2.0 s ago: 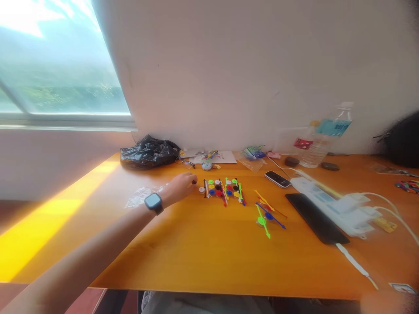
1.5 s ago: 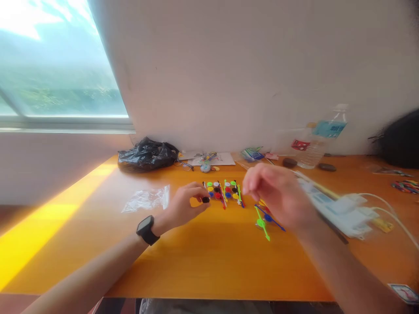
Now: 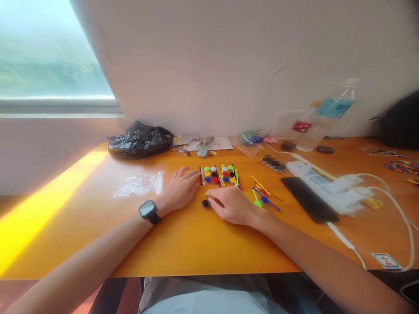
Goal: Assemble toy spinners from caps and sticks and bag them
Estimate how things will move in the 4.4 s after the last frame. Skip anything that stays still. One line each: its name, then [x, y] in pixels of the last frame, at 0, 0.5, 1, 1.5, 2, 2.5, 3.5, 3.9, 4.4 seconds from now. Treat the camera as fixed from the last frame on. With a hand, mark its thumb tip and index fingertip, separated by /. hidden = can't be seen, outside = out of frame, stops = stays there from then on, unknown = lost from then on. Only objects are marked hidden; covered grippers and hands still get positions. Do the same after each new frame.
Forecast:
black arrow stick: [200, 175] [198, 179] [200, 190] [200, 180] [203, 189] [204, 194] [205, 200] stops
left hand: [198, 184]/[206, 177] [196, 184]/[201, 186] [196, 184]/[200, 187] [198, 182]/[200, 183] [206, 192]/[211, 190] [209, 196]/[210, 195] [209, 201]/[206, 207] [210, 201]/[207, 208] [206, 202]/[204, 208]
right hand: [213, 200]/[211, 204] [209, 204]/[212, 208] [211, 205]/[208, 206] [211, 193]/[213, 191] [211, 188]/[210, 192] [211, 192]/[214, 195] [214, 200]/[215, 201] [214, 200]/[216, 202] [215, 201]/[218, 201]

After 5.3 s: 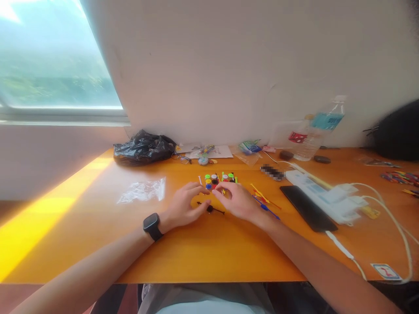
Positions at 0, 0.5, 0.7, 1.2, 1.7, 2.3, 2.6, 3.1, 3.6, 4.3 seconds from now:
black cap: [210, 208] [209, 208] [215, 211] [229, 217] [258, 207] [260, 203] [261, 200] [263, 196] stops
black arrow stick: [211, 208] [211, 212] [207, 219] hidden hidden hidden hidden [264, 197] stops
white cap: [189, 187] [189, 187] [190, 188] [192, 189] [193, 190] [196, 191] [198, 197] [204, 211] [208, 208] [213, 204]
white arrow stick: [200, 181] [200, 181] [200, 181] [200, 181] [200, 181] [200, 181] [200, 181] [200, 181] [200, 181] [199, 196]
left hand: [209, 201]/[212, 196] [198, 187]/[200, 186] [196, 191]/[200, 188] [194, 191]/[201, 188] [195, 192]/[197, 189] [201, 189]/[199, 193] [207, 196]/[196, 199] [214, 216]/[202, 217] [212, 211]/[211, 205] [195, 192]/[202, 197]
right hand: [214, 192]/[216, 195] [210, 204]/[207, 203] [208, 216]/[207, 219] [232, 222]/[229, 224] [268, 215]/[256, 212] unknown

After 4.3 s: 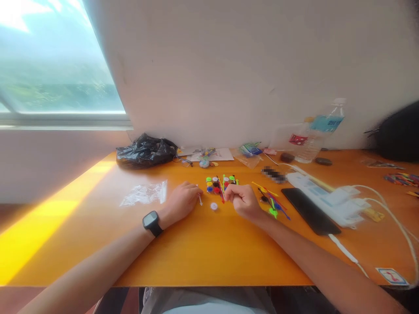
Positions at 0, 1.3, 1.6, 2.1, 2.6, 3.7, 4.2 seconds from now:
white arrow stick: [200, 198] [201, 200] [201, 199] [203, 193] [206, 192] [207, 203] [207, 204]
left hand: [196, 195]/[203, 200] [202, 200]/[202, 205] [202, 200]/[198, 202] [202, 194]/[200, 195] [202, 194]/[203, 195] [207, 206]/[212, 208] [205, 206]/[212, 209]
right hand: [233, 199]/[228, 203] [219, 213]/[208, 211] [217, 212]/[209, 212] [215, 211]/[209, 212] [212, 204]/[206, 195] [217, 203]/[211, 202] [218, 203]/[211, 203]

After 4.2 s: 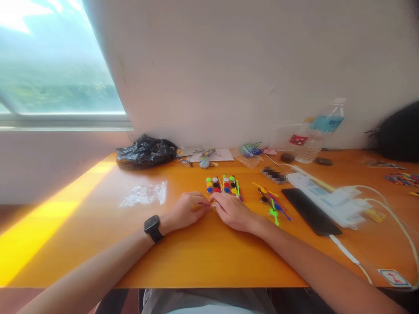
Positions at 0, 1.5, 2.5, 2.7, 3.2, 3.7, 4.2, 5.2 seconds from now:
left hand: [206, 207]/[212, 210] [208, 209]/[210, 214] [210, 207]/[207, 209] [211, 206]/[209, 208] [208, 206]/[208, 209] [200, 186]/[201, 189] [204, 190]/[205, 194] [207, 197]/[212, 198]
right hand: [218, 204]/[211, 204] [216, 206]/[211, 208] [214, 206]/[215, 210] [214, 206]/[213, 210] [214, 206]/[212, 210] [213, 195]/[213, 202] [211, 209]/[206, 209] [212, 210]/[210, 213]

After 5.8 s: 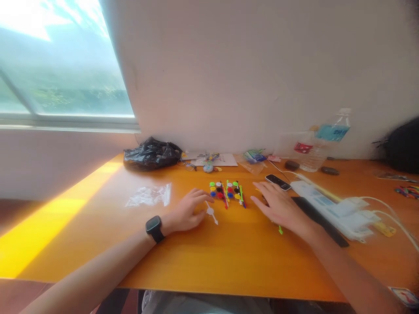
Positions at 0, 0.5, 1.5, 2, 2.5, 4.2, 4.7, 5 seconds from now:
black cap: [261, 215] [254, 224] [218, 225] stops
black arrow stick: [262, 215] [254, 223] [220, 227] stops
white cap: [210, 211] [209, 214] [203, 208] [203, 208] [203, 208] [203, 208] [203, 205] [211, 208]
white arrow stick: [211, 212] [212, 218] [204, 210] [204, 210] [204, 210] [204, 210] [201, 202] [211, 208]
green spinner: [280, 227] [279, 249] [227, 234] stops
red spinner: [272, 218] [266, 232] [221, 213] stops
pile of colorful caps and sticks: [227, 191] [227, 191] [224, 190] [223, 194] [224, 186] [224, 180] stops
clear zip bag: [149, 196] [149, 196] [149, 196] [149, 196] [149, 196] [149, 196] [160, 195] [188, 188]
left hand: [204, 211]/[216, 204] [210, 221]/[218, 218] [224, 187]/[225, 177] [224, 188]/[226, 183] [225, 175]/[226, 169] [184, 185]/[186, 172] [169, 203]/[172, 187] [194, 197]/[200, 176]
right hand: [253, 197]/[251, 185] [264, 240]/[257, 216] [228, 189]/[227, 179] [225, 186]/[223, 177] [225, 176]/[224, 168] [277, 271]/[261, 237] [211, 227]/[199, 213] [221, 212]/[213, 198]

